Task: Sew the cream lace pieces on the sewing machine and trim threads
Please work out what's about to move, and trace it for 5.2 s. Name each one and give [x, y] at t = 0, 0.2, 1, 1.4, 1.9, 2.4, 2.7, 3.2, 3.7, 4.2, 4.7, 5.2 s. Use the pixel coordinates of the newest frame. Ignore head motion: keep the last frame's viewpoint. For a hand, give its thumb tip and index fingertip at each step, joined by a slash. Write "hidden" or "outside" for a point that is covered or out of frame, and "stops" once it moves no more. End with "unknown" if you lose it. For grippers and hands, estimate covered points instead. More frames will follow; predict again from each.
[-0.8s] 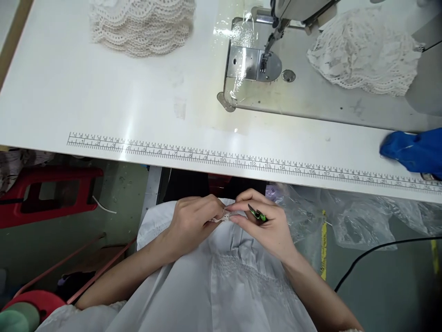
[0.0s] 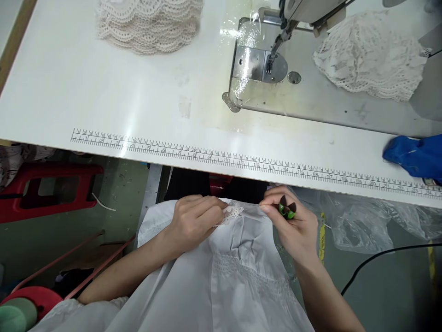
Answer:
cream lace piece: [233, 213] [231, 215] [226, 213] [218, 209] [224, 216] [231, 212] [231, 210] [231, 212] [233, 212] [230, 204] [229, 207] [234, 205]
green thread snips: [286, 208] [272, 219] [265, 224] [320, 212] [262, 214] [275, 216] [305, 225] [311, 223] [269, 219] [269, 199] [271, 201] [278, 216]
left hand: [222, 206]/[215, 225] [225, 210]/[217, 223] [224, 210]/[231, 210] [220, 207]/[221, 206] [234, 214]/[227, 211] [235, 216]/[232, 216] [233, 213]/[234, 210] [232, 214]/[233, 216] [228, 213]/[231, 216] [226, 190]/[222, 202] [225, 193]/[225, 200] [219, 207]/[220, 219]
right hand: [264, 203]/[263, 210] [247, 213]/[244, 208] [243, 214]/[239, 214] [301, 206]/[301, 212] [234, 212]/[232, 206] [247, 219]/[248, 222] [274, 221]/[275, 227] [279, 208]/[279, 198] [244, 212]/[240, 213] [251, 201]/[248, 205] [253, 199]/[249, 206] [259, 208]/[250, 214]

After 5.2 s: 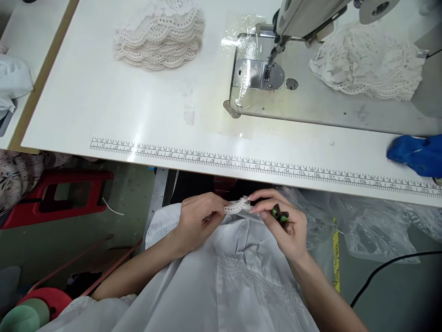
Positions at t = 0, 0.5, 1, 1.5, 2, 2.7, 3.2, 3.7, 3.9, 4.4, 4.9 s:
cream lace piece: [237, 206] [228, 212] [237, 206] [236, 206] [237, 211] [240, 215] [240, 216] [245, 211] [242, 214] [243, 209] [241, 208]
green thread snips: [280, 216] [260, 217] [279, 214] [281, 211] [271, 205] [276, 249] [290, 246] [288, 242] [291, 231] [287, 229] [314, 228]
left hand: [223, 207]/[223, 219] [226, 211]/[224, 221] [226, 212]/[228, 219] [225, 214]/[225, 221] [223, 215]/[225, 223] [228, 210]/[234, 214] [224, 209]/[232, 215] [232, 210]/[241, 215] [236, 214]/[242, 218] [233, 212]/[240, 218] [228, 208]/[235, 214]
right hand: [261, 209]/[252, 215] [233, 212]/[231, 212] [256, 208]/[255, 200] [261, 208]/[262, 191] [245, 204]/[241, 201] [256, 220]/[245, 224] [258, 214]/[251, 216] [259, 219]/[250, 213] [251, 217]/[248, 216] [247, 221]/[249, 223] [278, 223]/[272, 223]

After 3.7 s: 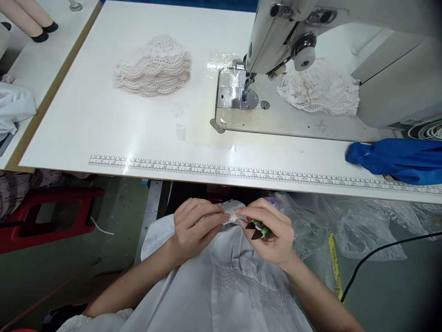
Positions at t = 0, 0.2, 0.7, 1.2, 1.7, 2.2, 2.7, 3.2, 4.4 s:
cream lace piece: [232, 213] [230, 216] [231, 211] [229, 211] [243, 208] [249, 149] [255, 135] [280, 137] [262, 124]
green thread snips: [258, 229] [262, 221] [258, 220] [284, 220] [310, 190] [328, 124] stops
left hand: [221, 214]/[229, 217] [225, 217]/[230, 219] [223, 216]/[229, 220] [218, 212]/[224, 217] [230, 210]/[231, 213] [252, 109]/[245, 114] [248, 108]/[251, 109] [268, 124]/[270, 124] [249, 120]/[251, 106]
right hand: [245, 219]/[235, 214] [239, 218]/[235, 217] [235, 222]/[236, 223] [263, 223]/[258, 223] [279, 181]/[275, 183] [293, 121]/[286, 107] [260, 111]/[258, 109] [295, 124]/[291, 116] [262, 104]/[256, 101]

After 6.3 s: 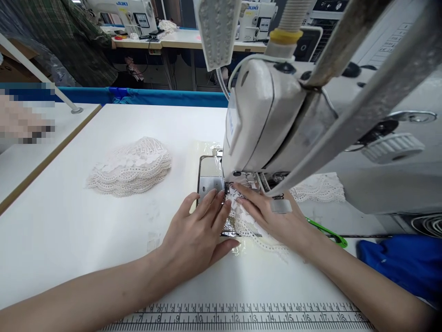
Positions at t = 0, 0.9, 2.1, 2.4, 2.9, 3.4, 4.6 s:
cream lace piece: [247, 223] [236, 193] [238, 202] stops
left hand: [237, 234]/[231, 202] [228, 208]/[230, 203] [229, 231]/[231, 211] [231, 231]/[232, 209] [232, 229]/[230, 206] [229, 229]/[228, 209] [230, 222]/[228, 203]
right hand: [241, 199]/[234, 189] [247, 202]/[238, 198] [247, 215]/[234, 214] [246, 214]/[234, 213] [245, 210]/[232, 209] [237, 220]/[233, 209] [238, 216]/[233, 203]

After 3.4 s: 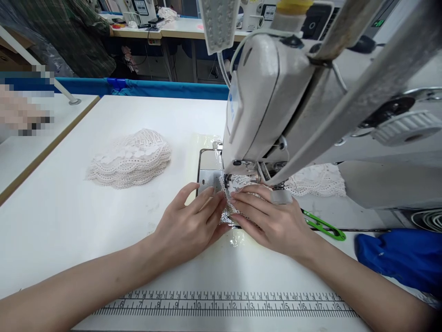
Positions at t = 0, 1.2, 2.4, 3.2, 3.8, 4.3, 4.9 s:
cream lace piece: [236, 193] [236, 193] [234, 196] [233, 194] [236, 208] [209, 170] [218, 181]
left hand: [229, 221]/[227, 202] [229, 213]/[228, 196] [227, 205]/[226, 190] [227, 205]/[226, 188] [230, 222]/[229, 202] [217, 205]/[228, 195] [220, 208]/[228, 195]
right hand: [237, 212]/[232, 202] [237, 208]/[233, 196] [233, 208]/[230, 190] [241, 199]/[235, 189] [268, 191]/[249, 193] [264, 203]/[238, 198] [254, 206]/[231, 203]

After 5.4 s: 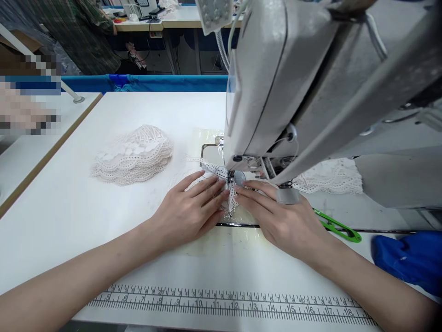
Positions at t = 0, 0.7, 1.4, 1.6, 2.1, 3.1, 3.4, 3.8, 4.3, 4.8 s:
cream lace piece: [224, 183] [225, 182] [226, 181] [227, 181] [221, 182] [227, 186] [227, 187] [225, 191] [218, 180] [216, 179]
left hand: [224, 208]/[231, 193] [223, 208]/[232, 194] [224, 207]/[232, 192] [224, 207]/[231, 191] [220, 207]/[225, 206] [228, 188]/[229, 183] [226, 187]/[229, 184] [225, 189]/[229, 187] [225, 203]/[229, 201] [222, 211]/[231, 198]
right hand: [260, 203]/[236, 196] [265, 205]/[240, 197] [263, 202]/[240, 197] [263, 202]/[240, 196] [252, 204]/[237, 194] [242, 185]/[239, 182] [239, 185]/[239, 185] [239, 186]/[239, 187] [242, 201]/[238, 203] [239, 209]/[235, 204]

